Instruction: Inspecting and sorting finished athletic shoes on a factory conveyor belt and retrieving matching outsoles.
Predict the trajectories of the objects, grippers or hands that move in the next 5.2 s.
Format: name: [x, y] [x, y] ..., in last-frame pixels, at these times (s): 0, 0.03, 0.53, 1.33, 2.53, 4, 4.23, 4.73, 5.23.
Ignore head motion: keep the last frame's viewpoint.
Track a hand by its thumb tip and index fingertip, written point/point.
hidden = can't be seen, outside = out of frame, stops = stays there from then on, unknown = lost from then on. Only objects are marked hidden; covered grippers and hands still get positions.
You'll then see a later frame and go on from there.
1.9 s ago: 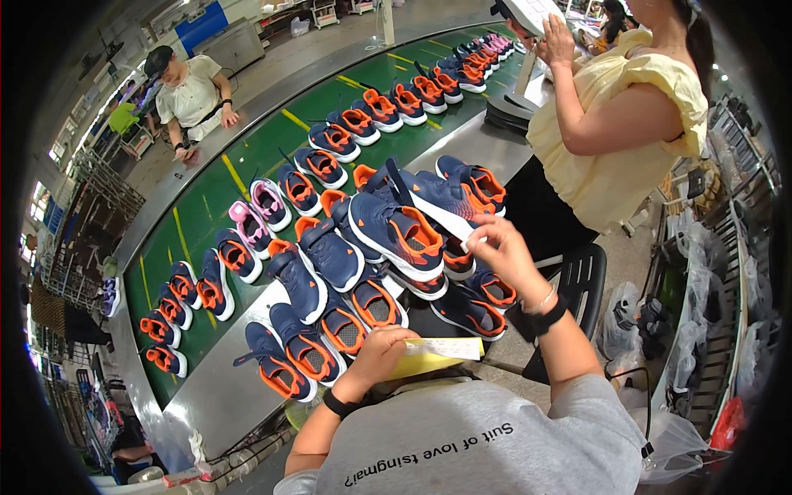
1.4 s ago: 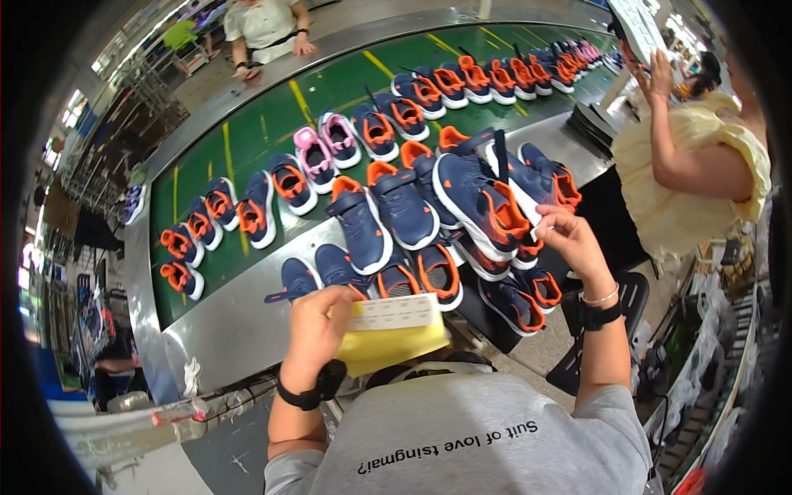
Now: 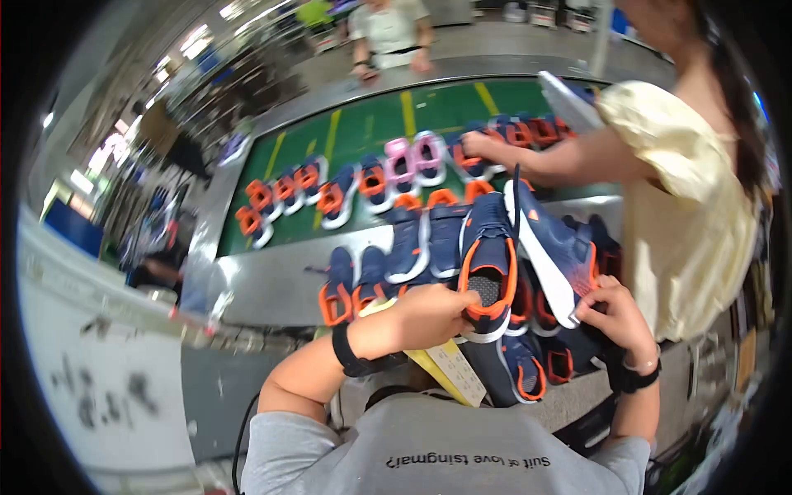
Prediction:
yellow sticker sheet: [443, 365] [430, 366] [270, 349] [301, 353] [305, 341] [297, 348] [307, 347] [330, 359] [328, 351]
navy and orange sneaker: [488, 266] [472, 268] [246, 260] [270, 291] [278, 296] [239, 293] stops
navy and orange sneaker: [553, 254] [543, 252] [298, 210] [261, 276] stops
left hand: [466, 325]/[471, 309] [449, 327]/[455, 309] [263, 308]/[259, 296] [293, 322]/[287, 304] [300, 322]/[287, 298] [293, 316]/[296, 318] [298, 328]/[301, 322] [333, 350]/[335, 342] [329, 344]/[332, 340]
right hand: [581, 317]/[582, 312] [573, 317]/[574, 312] [320, 258]/[327, 257] [296, 291]/[299, 288] [313, 298]/[318, 295] [299, 335]/[306, 324] [316, 326]/[320, 325] [339, 344]/[339, 340] [338, 336]/[340, 334]

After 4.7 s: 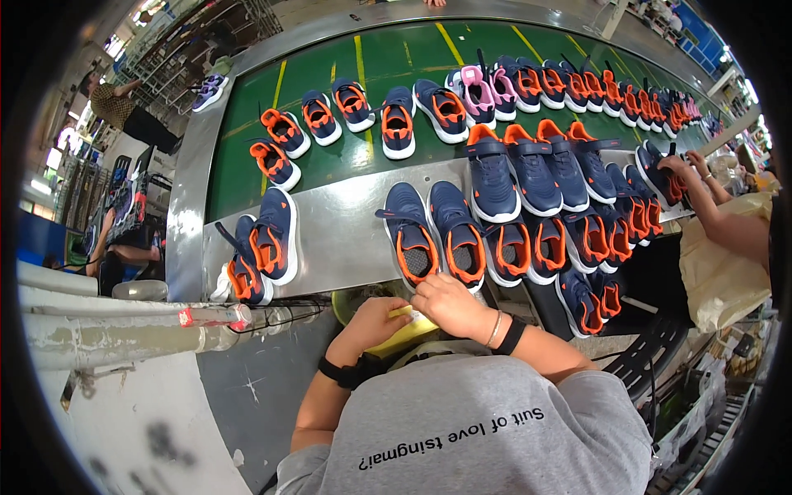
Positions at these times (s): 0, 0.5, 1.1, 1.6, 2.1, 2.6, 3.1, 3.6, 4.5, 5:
yellow sticker sheet: [408, 329] [401, 320] [361, 280] [361, 283] [359, 285] [359, 283] [392, 315] [339, 308] [324, 287] [326, 288]
navy and orange sneaker: [411, 235] [411, 235] [401, 248] [400, 246] [397, 246] [398, 246] [393, 243] [312, 232] [296, 222] [235, 184]
navy and orange sneaker: [457, 234] [457, 234] [457, 234] [457, 234] [457, 234] [457, 234] [463, 232] [345, 214] [321, 191] [260, 167]
left hand: [408, 318]/[404, 307] [391, 311]/[393, 305] [405, 289]/[415, 270] [399, 298]/[404, 289] [397, 302]/[401, 295] [397, 301]/[399, 297] [393, 316]/[393, 314] [319, 298]/[320, 292] [298, 288]/[296, 284] [297, 293]/[298, 289]
right hand: [423, 310]/[421, 305] [426, 300]/[427, 296] [433, 288]/[438, 287] [428, 279]/[431, 275] [431, 278]/[432, 277] [430, 274]/[438, 268] [469, 283]/[469, 273] [353, 263]/[348, 248] [309, 238]/[315, 217] [239, 201]/[248, 186]

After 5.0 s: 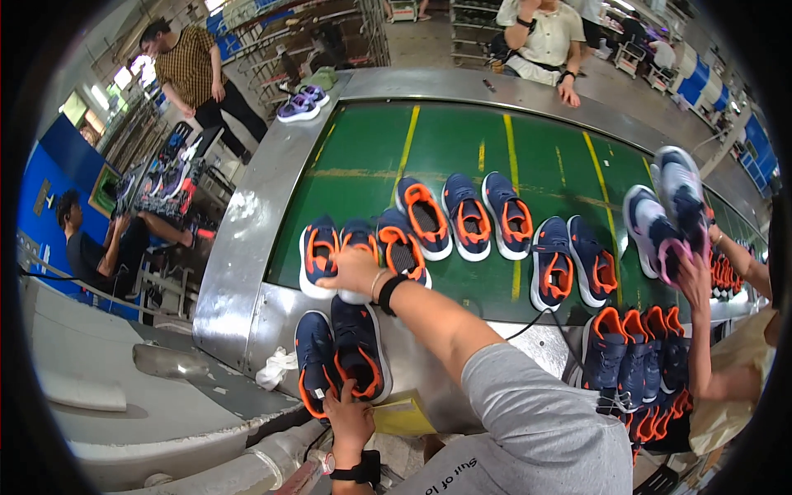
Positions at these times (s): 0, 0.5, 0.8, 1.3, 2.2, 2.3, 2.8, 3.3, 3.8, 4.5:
yellow sticker sheet: [402, 416] [403, 418] [420, 438] [418, 439] [407, 432] [409, 428] [450, 437] [475, 458] [497, 391] [539, 359]
navy and orange sneaker: [317, 363] [317, 363] [317, 363] [309, 362] [312, 217] stops
navy and orange sneaker: [360, 349] [360, 349] [354, 344] [345, 338] [357, 204] stops
navy and orange sneaker: [319, 256] [386, 229] stops
navy and orange sneaker: [358, 251] [422, 222] stops
navy and orange sneaker: [603, 353] [603, 353] [603, 353] [603, 353] [603, 353] [603, 353] [603, 353] [603, 353] [603, 353] [553, 382]
navy and orange sneaker: [631, 356] [631, 356] [631, 356] [631, 356] [631, 356] [631, 356] [631, 356] [631, 356] [631, 356] [586, 362]
navy and orange sneaker: [653, 353] [653, 353] [653, 353] [653, 353] [653, 353] [653, 353] [653, 353] [653, 353] [653, 353] [613, 349]
navy and orange sneaker: [676, 349] [676, 349] [676, 349] [676, 349] [676, 349] [676, 349] [676, 349] [676, 349] [665, 351] [639, 354]
left hand: [368, 412]/[369, 406] [372, 421]/[372, 416] [397, 452]/[389, 439] [404, 452]/[400, 445] [387, 453]/[385, 445] [393, 452]/[390, 446] [438, 425]/[439, 414] [487, 440]/[491, 433] [549, 360]/[548, 354] [577, 329]/[562, 327]
right hand: [323, 286]/[335, 267] [339, 318]/[335, 303] [349, 408]/[330, 390] [329, 402]/[318, 395] [342, 365]/[339, 355] [377, 392]/[375, 381] [470, 433]/[471, 413] [506, 446]/[508, 439] [670, 350]/[671, 349] [642, 316]/[640, 314]

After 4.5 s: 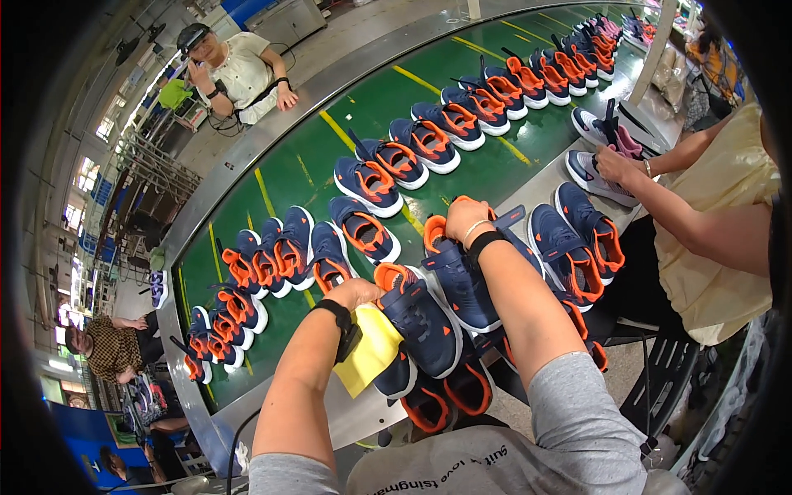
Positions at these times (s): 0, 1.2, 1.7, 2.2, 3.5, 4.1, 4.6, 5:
yellow sticker sheet: [369, 350] [256, 416] [225, 422] [233, 414] [252, 459] [303, 465] outside [338, 489]
navy and orange sneaker: [394, 361] [296, 447] [275, 434] stops
navy and orange sneaker: [421, 321] [297, 400] stops
navy and orange sneaker: [459, 277] [336, 382] [326, 389] stops
navy and orange sneaker: [507, 251] [352, 349] [347, 364] stops
left hand: [387, 300]/[378, 306] [299, 416]/[300, 417] [268, 402]/[266, 401] [273, 391]/[272, 387] [317, 471]/[310, 461] [323, 460]/[322, 456] outside [331, 484]/[333, 480]
right hand: [455, 227]/[459, 223] [359, 409]/[357, 406] [330, 438]/[325, 425] outside outside [354, 464]/[347, 456] [362, 492]/[362, 489] [327, 477]/[322, 474]

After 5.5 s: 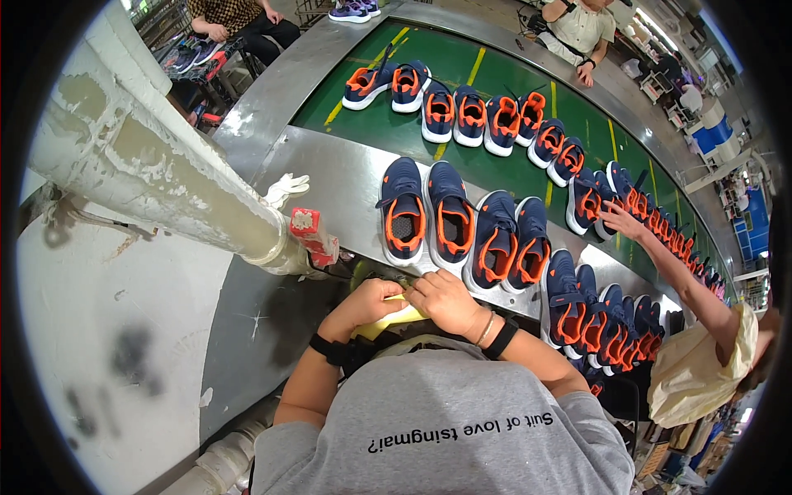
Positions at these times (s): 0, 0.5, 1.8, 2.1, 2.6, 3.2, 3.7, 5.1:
yellow sticker sheet: [391, 314] [392, 312] [401, 293] [405, 293] [340, 273] [404, 294] [447, 305] [415, 270]
navy and orange sneaker: [402, 210] [402, 210] [376, 251] [377, 250] [379, 249] [386, 206] stops
navy and orange sneaker: [493, 239] [493, 239] [493, 239] [493, 239] [493, 239] [493, 239] [493, 239] [485, 257]
left hand: [404, 306]/[402, 304] [391, 303]/[390, 301] [389, 288]/[388, 287] [392, 288]/[392, 288] [385, 281]/[384, 282] [393, 291]/[395, 285] [457, 289]/[454, 290] [457, 290]/[450, 290]
right hand: [421, 301]/[415, 296] [415, 287]/[414, 284] [412, 270]/[411, 267] [419, 268]/[420, 261] [411, 286]/[416, 271] [414, 258]/[416, 244] [478, 295]/[476, 289] [501, 296]/[504, 294]

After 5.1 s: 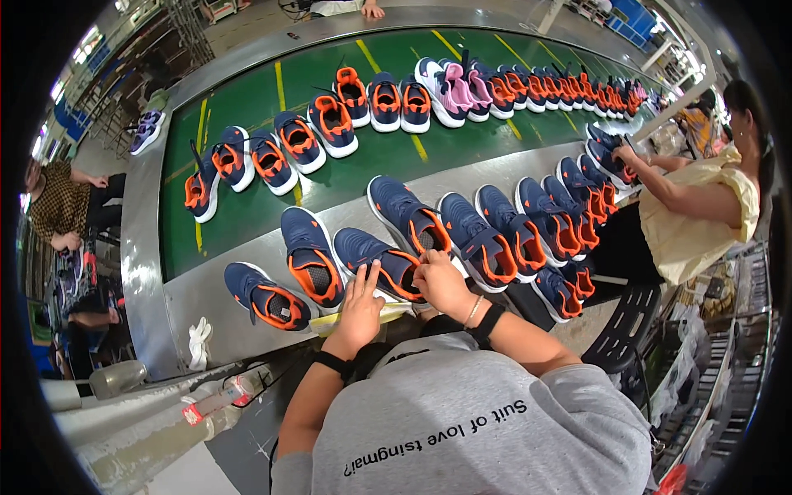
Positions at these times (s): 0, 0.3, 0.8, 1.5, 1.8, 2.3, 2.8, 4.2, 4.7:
yellow sticker sheet: [332, 321] [329, 319] [332, 323] [389, 314] [385, 315] [337, 339] [360, 319] [352, 336] hidden
navy and orange sneaker: [266, 297] [266, 297] [266, 297] [266, 297] [266, 297] [261, 289] [285, 276] [273, 294] [277, 292]
navy and orange sneaker: [377, 262] [376, 260] [380, 262] [376, 264] [369, 254] [367, 252] [380, 247] [356, 259] [358, 251]
navy and orange sneaker: [410, 218] [410, 218] [410, 218] [410, 218] [410, 218] [407, 213] [421, 229] [391, 228] [393, 226]
left hand: [378, 308]/[373, 312] [377, 303]/[376, 302] [381, 305]/[379, 307] [377, 301]/[375, 300] [372, 313]/[369, 311] [308, 328]/[306, 325] [334, 316]/[333, 313] [324, 322]/[323, 321] [336, 339]/[338, 335]
right hand: [418, 284]/[419, 281] [414, 286]/[414, 284] [421, 281]/[419, 276] [417, 269]/[419, 269] [394, 279]/[398, 275] [433, 255]/[424, 239] [409, 285]/[392, 272] [387, 286]/[382, 279] [480, 255]/[477, 245]

